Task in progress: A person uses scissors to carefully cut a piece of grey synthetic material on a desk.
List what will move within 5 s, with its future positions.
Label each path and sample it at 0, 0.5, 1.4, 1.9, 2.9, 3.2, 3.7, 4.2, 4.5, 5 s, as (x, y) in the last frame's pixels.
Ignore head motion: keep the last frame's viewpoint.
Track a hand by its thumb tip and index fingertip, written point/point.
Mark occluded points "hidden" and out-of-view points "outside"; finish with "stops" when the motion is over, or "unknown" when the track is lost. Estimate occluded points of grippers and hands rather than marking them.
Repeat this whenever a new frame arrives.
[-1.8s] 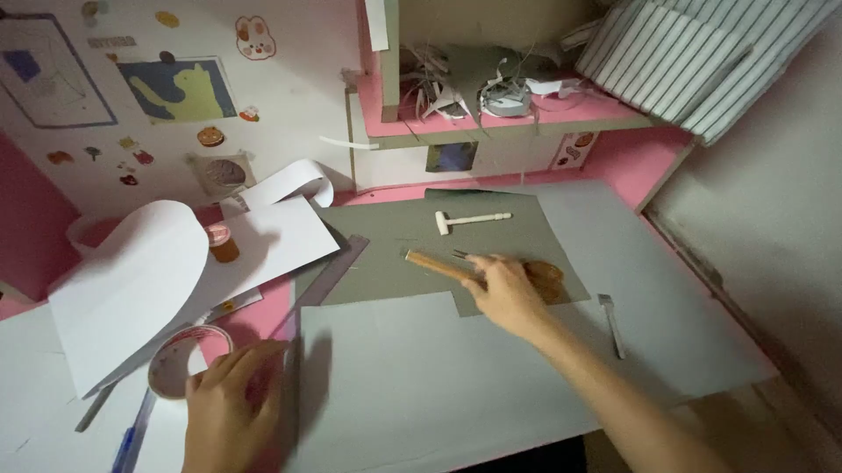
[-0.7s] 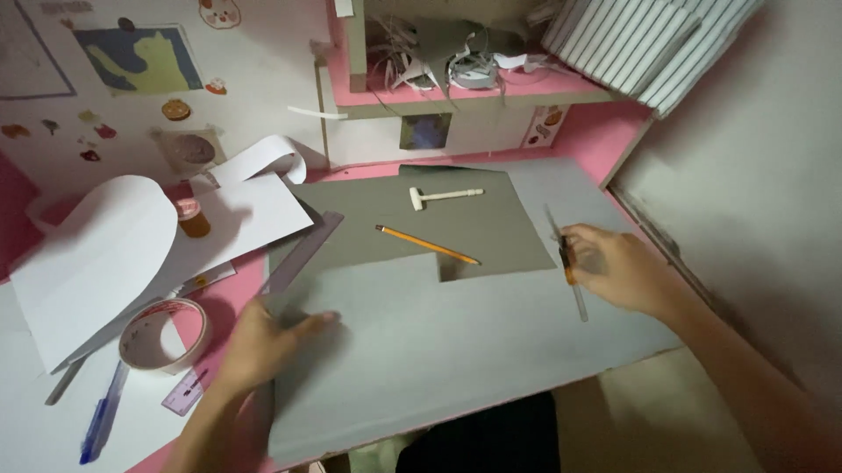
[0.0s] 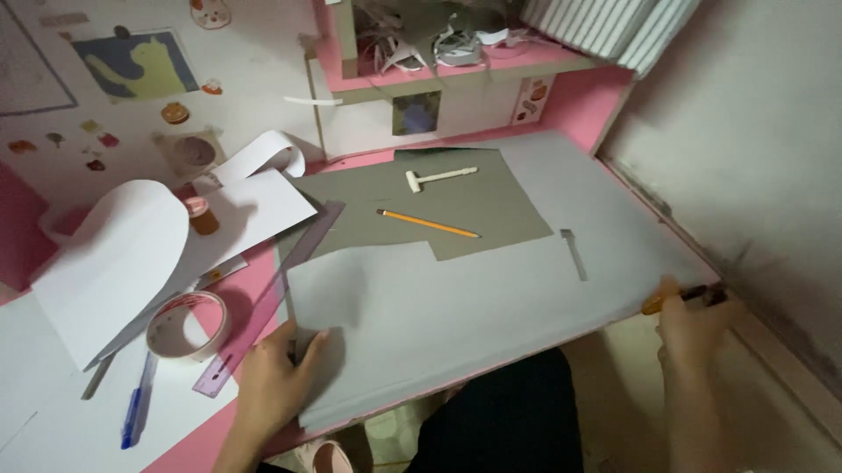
orange-handled scissors: (693, 297) (682, 307) outside (219, 466) (241, 456) (258, 440) (259, 442) (277, 431) (286, 427) (298, 433)
light grey synthetic material piece: (388, 319) (384, 328) (371, 333) (365, 335) (370, 336) stops
left hand: (325, 336)/(297, 364) (284, 376)/(314, 380) (313, 392)/(268, 413) (306, 397)/(311, 396) (306, 394)/(295, 405) (313, 391)/(290, 417) (312, 389)/(291, 411) (311, 391)/(300, 408) (312, 388)/(273, 416) (308, 386)/(306, 396)
right hand: (667, 280)/(704, 298) (646, 291)/(661, 307) outside outside/(207, 453) (191, 448)/(228, 446) (224, 422)/(255, 423) (227, 426)/(254, 427) (244, 404)/(272, 405) (260, 400)/(291, 392) (274, 402)/(300, 392)

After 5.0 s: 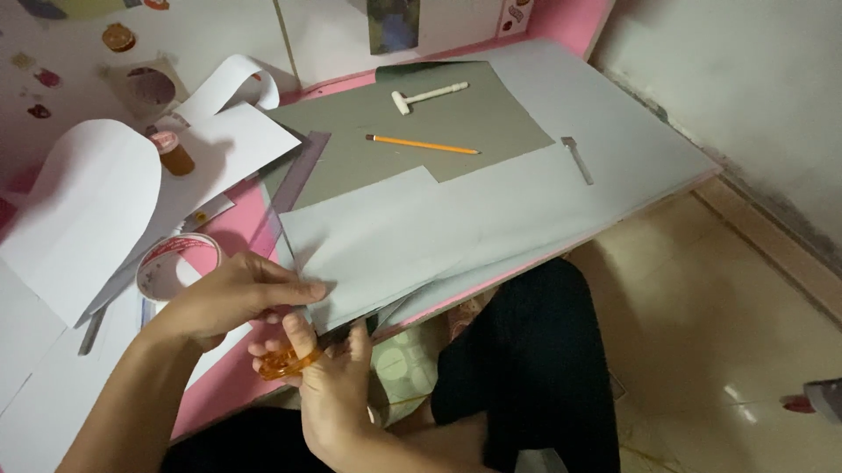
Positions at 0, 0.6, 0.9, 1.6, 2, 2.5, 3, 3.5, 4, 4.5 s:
orange-handled scissors: (322, 344) (345, 332) (380, 328) (407, 330) (449, 323) (453, 330) (480, 305) (513, 279) (502, 276) (485, 269)
light grey synthetic material piece: (384, 246) (384, 243) (380, 244) (378, 254) (376, 251) (375, 251) (376, 253) (377, 249) (380, 219) (375, 218)
left hand: (325, 296)/(324, 308) (321, 297)/(326, 314) (323, 305)/(336, 299) (324, 313)/(314, 337) (323, 315)/(329, 322) (317, 309)/(329, 310) (327, 313)/(331, 329) (330, 311)/(317, 341) (458, 279)/(437, 242) (452, 254)/(453, 242)
right hand: (291, 313)/(317, 307) (316, 299)/(331, 290) (359, 304)/(365, 302) (383, 307)/(381, 314) (429, 306)/(423, 343) (424, 312)/(430, 347) (472, 285)/(453, 322) (501, 264)/(497, 316) (492, 265)/(492, 309) (465, 265)/(468, 299)

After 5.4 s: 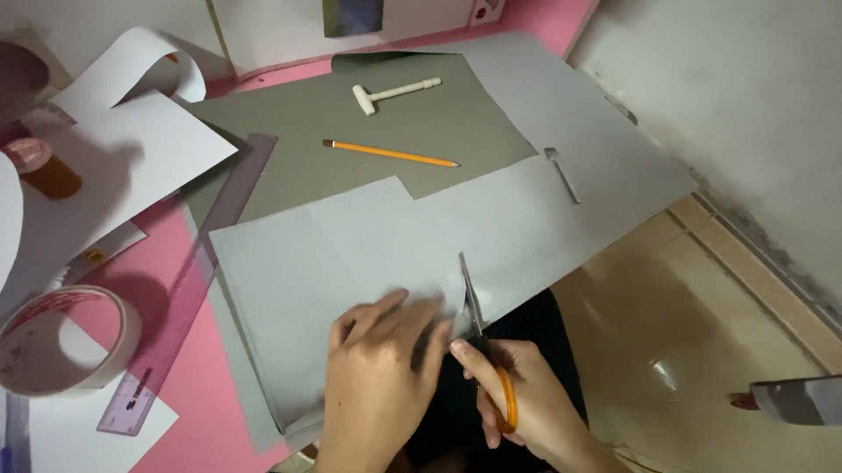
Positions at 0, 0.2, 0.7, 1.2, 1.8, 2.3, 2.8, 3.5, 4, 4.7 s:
orange-handled scissors: (483, 344) (498, 341) (490, 314) (490, 318) (494, 318) (500, 318) (504, 292) (493, 287) (493, 292) (482, 270)
left hand: (442, 326)/(438, 305) (447, 330)/(435, 290) (439, 329)/(436, 322) (438, 327)/(436, 322) (440, 329)/(439, 327) (440, 329)/(439, 327) (438, 346)/(428, 309) (425, 339)/(428, 320) (426, 338)/(428, 323) (424, 331)/(424, 325)
right hand: (452, 345)/(465, 389) (467, 345)/(477, 383) (464, 310)/(485, 354) (459, 316)/(481, 356) (465, 324)/(490, 362) (465, 327)/(496, 365) (478, 294)/(507, 335) (460, 297)/(499, 336) (462, 305)/(502, 343) (449, 275)/(488, 313)

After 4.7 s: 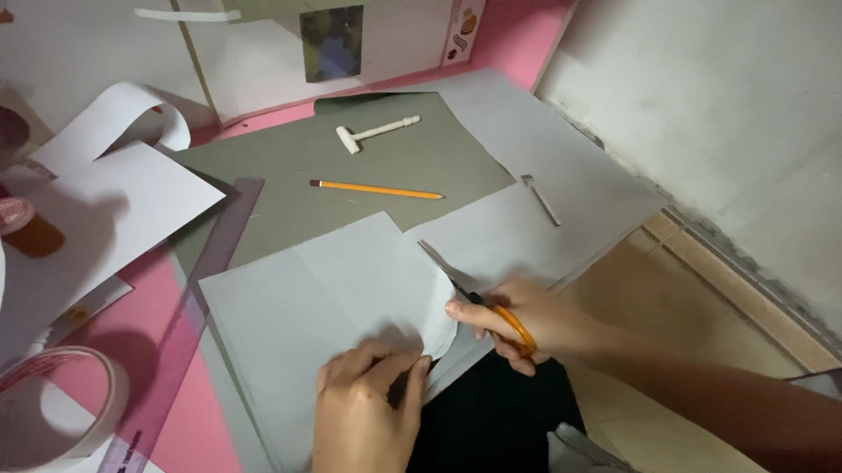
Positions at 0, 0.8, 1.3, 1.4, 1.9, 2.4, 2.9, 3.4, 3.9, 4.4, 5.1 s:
orange-handled scissors: (475, 300) (474, 303) (474, 303) (473, 303) (460, 281) (458, 284) (458, 282) (456, 280) (456, 280) (457, 282) (467, 284)
right hand: (444, 307)/(484, 342) (443, 313)/(483, 348) (445, 318)/(487, 346) (444, 319)/(489, 345) (424, 286)/(471, 320) (427, 295)/(482, 324) (425, 292)/(478, 321) (426, 292)/(486, 314) (427, 293)/(482, 314) (427, 294)/(490, 310) (436, 297)/(468, 322)

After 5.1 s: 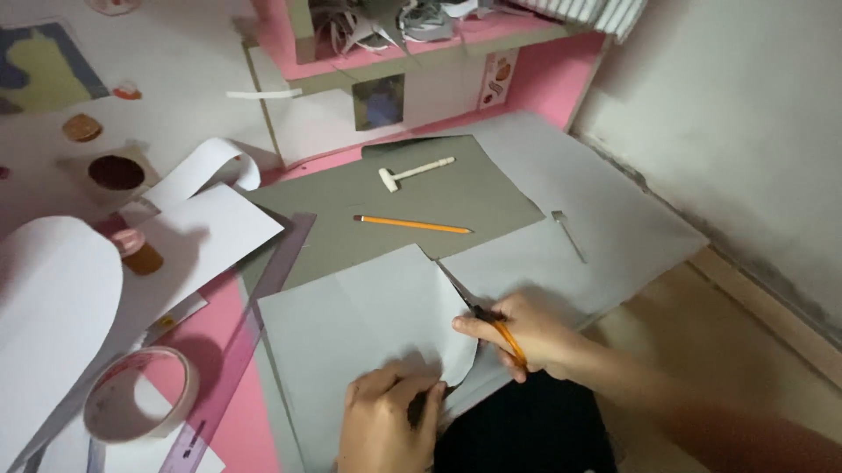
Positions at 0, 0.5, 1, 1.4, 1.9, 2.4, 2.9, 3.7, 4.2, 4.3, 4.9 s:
orange-handled scissors: (482, 314) (473, 302) (472, 280) (486, 192) (392, 221) (411, 225) (396, 256) stops
light grey synthetic material piece: (366, 335) (371, 342) (389, 334) (381, 255) (309, 256) (300, 268) (302, 274) stops
left hand: (437, 389)/(439, 384) (436, 389)/(438, 383) (420, 383)/(418, 380) (255, 259)/(294, 239) (265, 256)/(262, 257) (280, 252)/(270, 239) (287, 259)/(276, 245) stops
right hand: (452, 324)/(481, 349) (443, 313)/(477, 339) (455, 304)/(448, 288) (438, 225)/(426, 221) (367, 235)/(366, 230) (387, 239)/(383, 223) (370, 272)/(378, 277) (365, 272)/(363, 269) (366, 266)/(358, 264) (369, 268)/(359, 262) (365, 267)/(353, 260)

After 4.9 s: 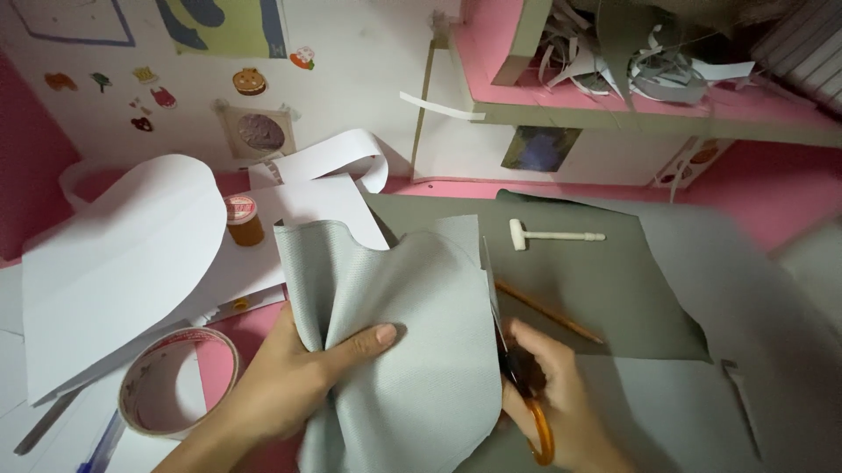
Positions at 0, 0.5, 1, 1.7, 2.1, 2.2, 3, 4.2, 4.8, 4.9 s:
light grey synthetic material piece: (396, 344) (397, 344) (397, 340) (392, 338) (388, 337) (385, 336) (378, 341) (388, 353) stops
left hand: (392, 329)/(385, 291) (392, 329)/(387, 292) (392, 328)/(390, 293) (385, 325)/(379, 285) (384, 322)/(374, 275) (380, 325)/(369, 277) (375, 325)/(362, 277) (380, 344)/(376, 286) (386, 349)/(381, 278) (384, 348)/(382, 280)
right hand: (474, 365)/(461, 346) (478, 367)/(468, 358) (479, 368)/(482, 371) (477, 369)/(472, 362) (472, 372)/(487, 377) (469, 373)/(503, 385) (471, 380)/(521, 388) (480, 378)/(477, 378) (476, 379)/(509, 393) (479, 378)/(488, 388)

